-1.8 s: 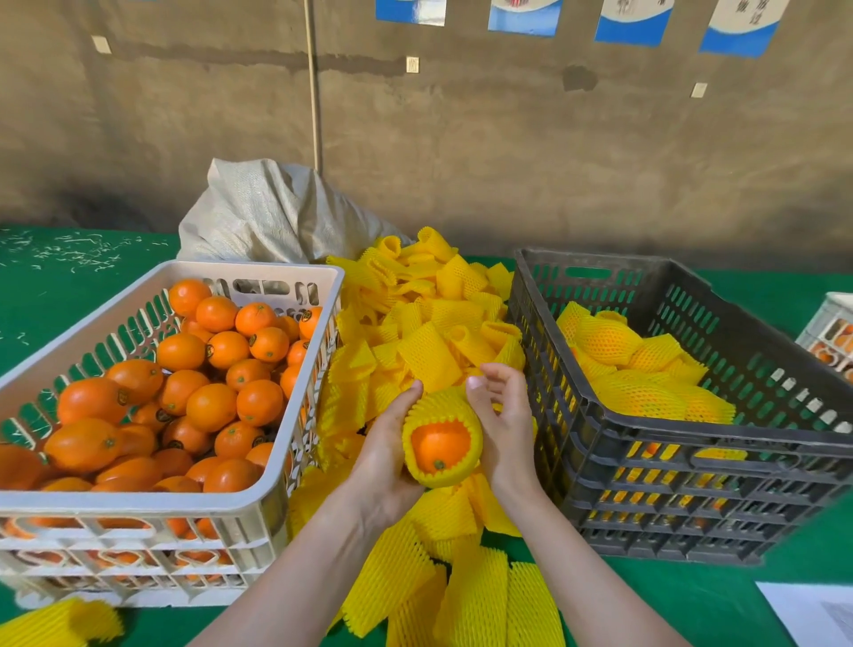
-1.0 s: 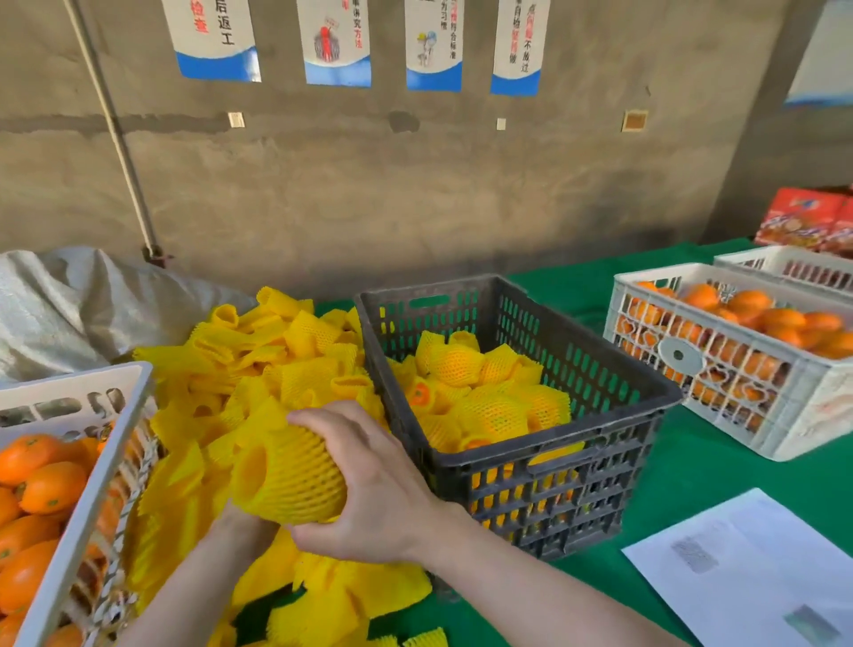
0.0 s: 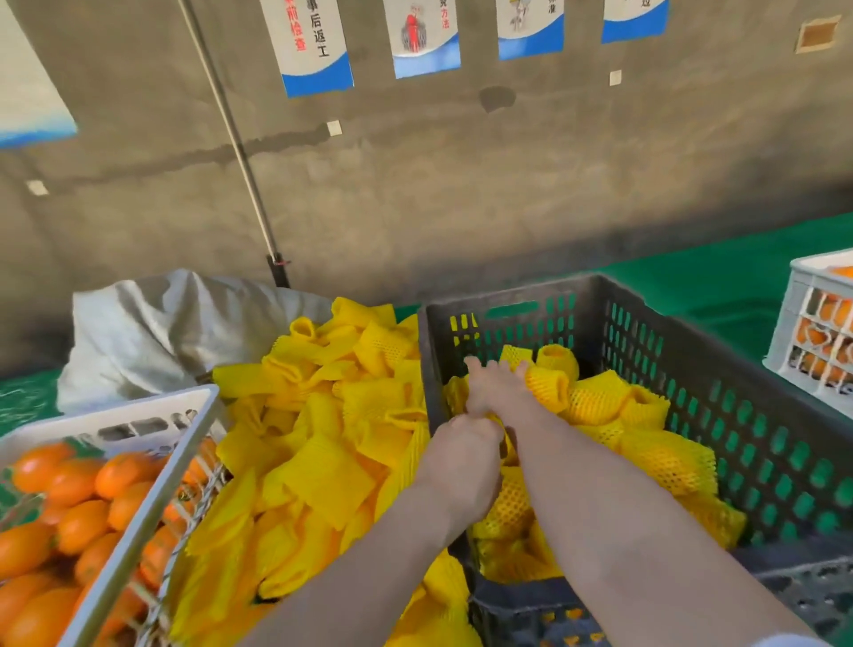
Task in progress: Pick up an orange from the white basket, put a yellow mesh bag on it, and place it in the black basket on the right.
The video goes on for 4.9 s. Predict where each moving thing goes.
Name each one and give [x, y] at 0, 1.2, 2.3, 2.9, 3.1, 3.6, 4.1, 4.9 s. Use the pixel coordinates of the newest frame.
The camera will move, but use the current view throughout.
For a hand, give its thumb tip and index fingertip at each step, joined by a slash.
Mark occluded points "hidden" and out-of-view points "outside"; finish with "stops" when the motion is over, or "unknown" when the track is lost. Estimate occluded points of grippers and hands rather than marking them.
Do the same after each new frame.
left hand: [479, 443]/[492, 430] outside outside outside outside outside outside outside
right hand: [469, 404]/[473, 358] [211, 513]/[209, 515] outside outside [72, 623]/[66, 629] outside outside outside

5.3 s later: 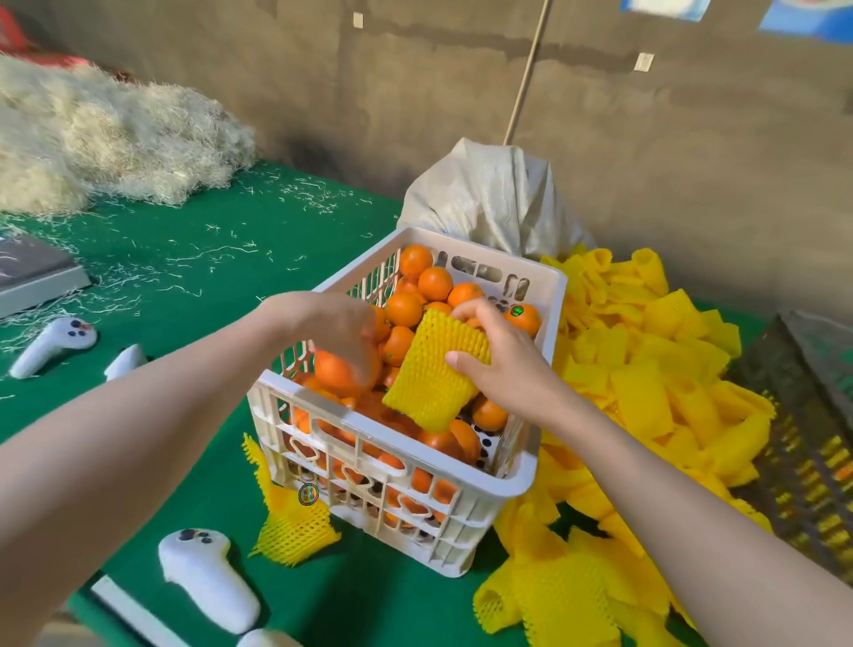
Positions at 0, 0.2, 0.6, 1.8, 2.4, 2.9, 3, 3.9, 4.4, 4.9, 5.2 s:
orange: [345, 367] [413, 367] [624, 367] [752, 491] [807, 564] [801, 558] [816, 559] [797, 538] [796, 565] [775, 526] [775, 529]
yellow mesh sleeve: [436, 370] [484, 386] [706, 526] outside outside outside outside outside outside outside [852, 549]
left hand: [368, 380]/[356, 355] [460, 341]/[456, 329] [617, 340]/[659, 366] [740, 451]/[729, 465] [817, 559]/[746, 514] [778, 524]/[712, 535] [797, 524]/[726, 539] [794, 483]/[782, 487] [846, 505]/[816, 518] [783, 464]/[783, 465] [759, 444]/[778, 461]
right hand: [440, 350]/[447, 320] [485, 347]/[480, 329] [649, 441]/[625, 402] [843, 516]/[810, 537] outside/[788, 511] outside/[783, 504] outside/[815, 509] outside/[826, 525] [846, 478]/outside [803, 479]/[746, 478] [835, 466]/[785, 482]

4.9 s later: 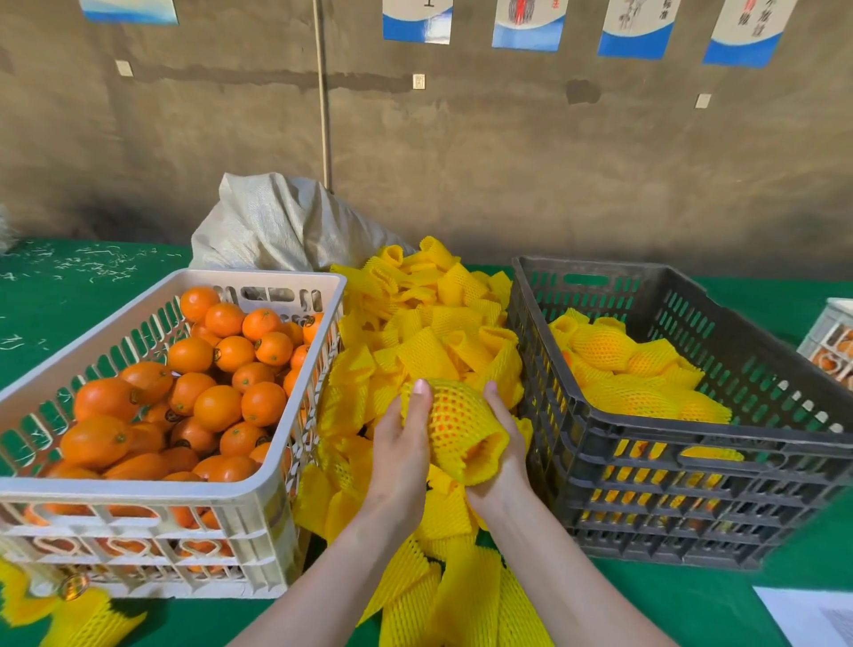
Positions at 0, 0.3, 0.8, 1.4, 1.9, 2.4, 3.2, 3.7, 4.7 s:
orange: [452, 426] [449, 428] [448, 424] [469, 448] [595, 353] [603, 342] hidden hidden hidden
yellow mesh sleeve: [454, 430] [449, 422] [448, 421] [469, 448] [596, 348] [601, 335] hidden hidden hidden
left hand: [426, 378]/[448, 378] [427, 369]/[449, 376] [433, 371]/[446, 374] [496, 360]/[459, 390] [559, 342]/[555, 338] [585, 364]/[598, 353] [552, 346]/[542, 331] [234, 355]/[247, 344] [216, 363]/[200, 335]
right hand: [481, 383]/[452, 397] [484, 365]/[464, 390] [459, 381]/[431, 385] [466, 423]/[449, 415] [593, 328]/[584, 322] [596, 372]/[604, 364] [584, 325]/[591, 308] [300, 354]/[300, 347] [226, 366]/[239, 329]

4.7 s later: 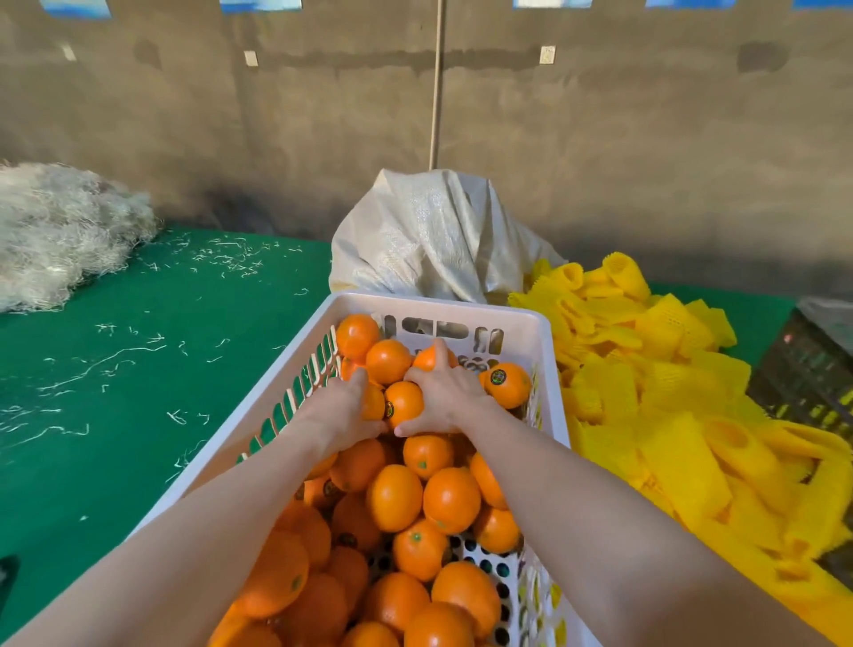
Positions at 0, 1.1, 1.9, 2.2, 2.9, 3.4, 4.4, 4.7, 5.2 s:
orange: hidden hidden hidden hidden [399, 507] [403, 466] outside outside [807, 641]
orange: [357, 336] [357, 336] [374, 357] [414, 406] hidden hidden hidden hidden hidden
left hand: [383, 424]/[362, 381] [349, 433]/[342, 429] [314, 494]/[306, 475] [318, 482]/[317, 464] [406, 508]/[378, 506] [428, 514]/[395, 435] outside/[829, 573] outside [757, 579]/outside
right hand: [396, 431]/[405, 375] [409, 547]/[426, 514] [365, 374]/[365, 337] [392, 416]/[398, 370] [474, 562]/[448, 489] [611, 597]/[573, 554] outside outside outside

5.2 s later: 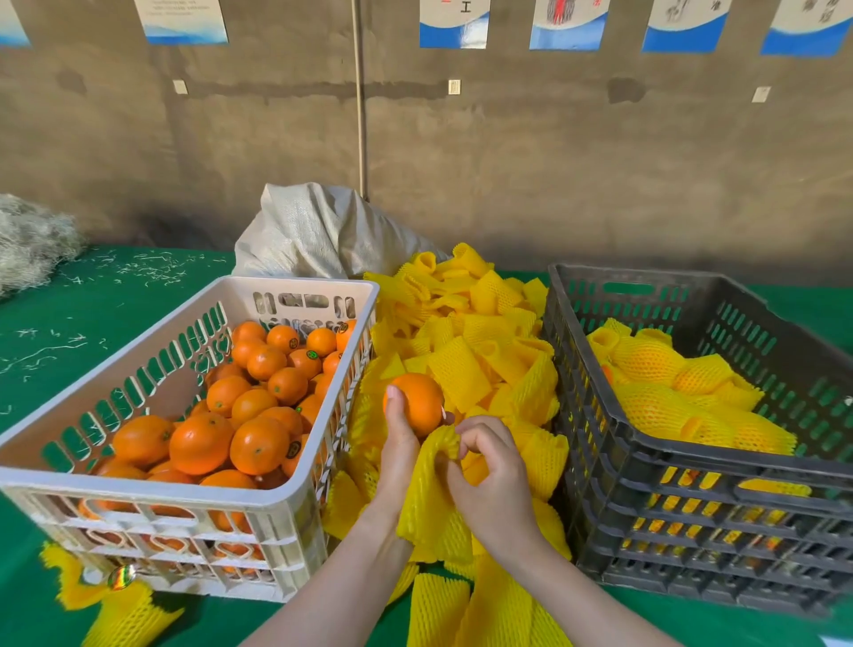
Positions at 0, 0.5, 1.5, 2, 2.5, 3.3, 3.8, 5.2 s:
orange: [414, 404] [423, 406] [439, 414] [429, 422] [469, 436] [478, 457] [470, 457] [457, 422]
yellow mesh sleeve: [433, 494] [515, 503] [499, 482] [474, 508] [486, 467] [483, 474] [467, 464] [457, 422]
left hand: [393, 378]/[444, 407] [411, 386]/[435, 389] [414, 391]/[456, 410] [428, 401]/[435, 413] [450, 388]/[478, 402] [443, 406]/[455, 451] [440, 392]/[458, 428] [458, 383]/[437, 359]
right hand: [445, 457]/[456, 459] [495, 453]/[488, 472] [475, 405]/[483, 411] [455, 433]/[456, 445] [468, 394]/[460, 408] [476, 413]/[475, 427] [476, 400]/[467, 418] [480, 398]/[459, 387]

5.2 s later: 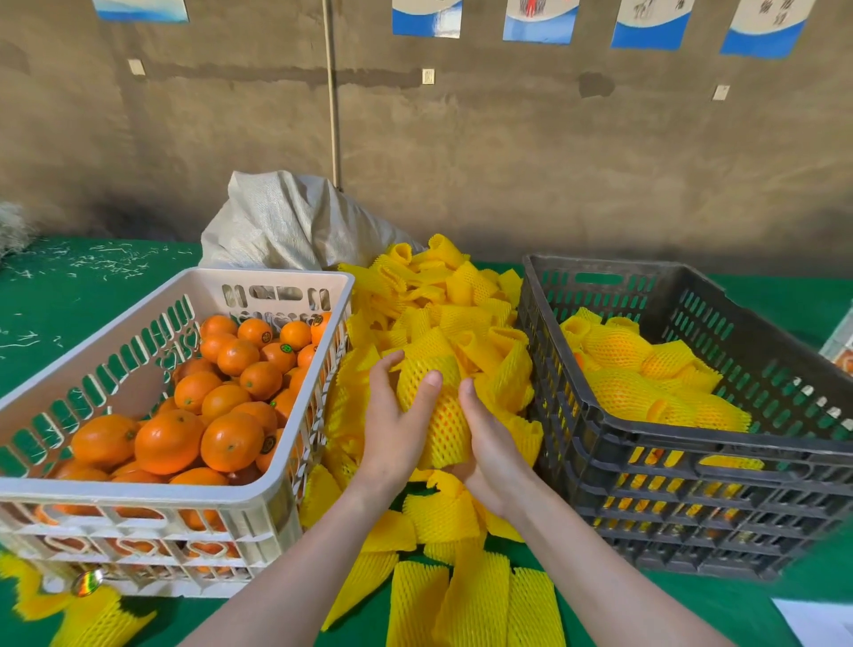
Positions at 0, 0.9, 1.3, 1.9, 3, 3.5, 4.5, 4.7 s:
orange: [435, 411] [553, 341] [668, 296] [641, 322] [626, 327] stops
yellow mesh sleeve: [435, 411] [550, 342] [665, 294] [640, 321] [625, 326] stops
yellow mesh sleeve: hidden hidden hidden hidden [450, 468] [449, 435] [365, 425] [330, 411]
left hand: [434, 371]/[413, 348] [491, 327]/[516, 321] [647, 364]/[635, 353] [642, 368]/[620, 366] [408, 440]/[411, 431] [412, 439]/[395, 421] [350, 360]/[353, 348] [277, 379]/[263, 368]
right hand: [457, 386]/[436, 377] [522, 361]/[554, 292] [648, 306]/[672, 277] [631, 322]/[650, 305] [477, 467]/[453, 445] [468, 419]/[467, 434] [362, 366]/[375, 371] [329, 354]/[338, 366]

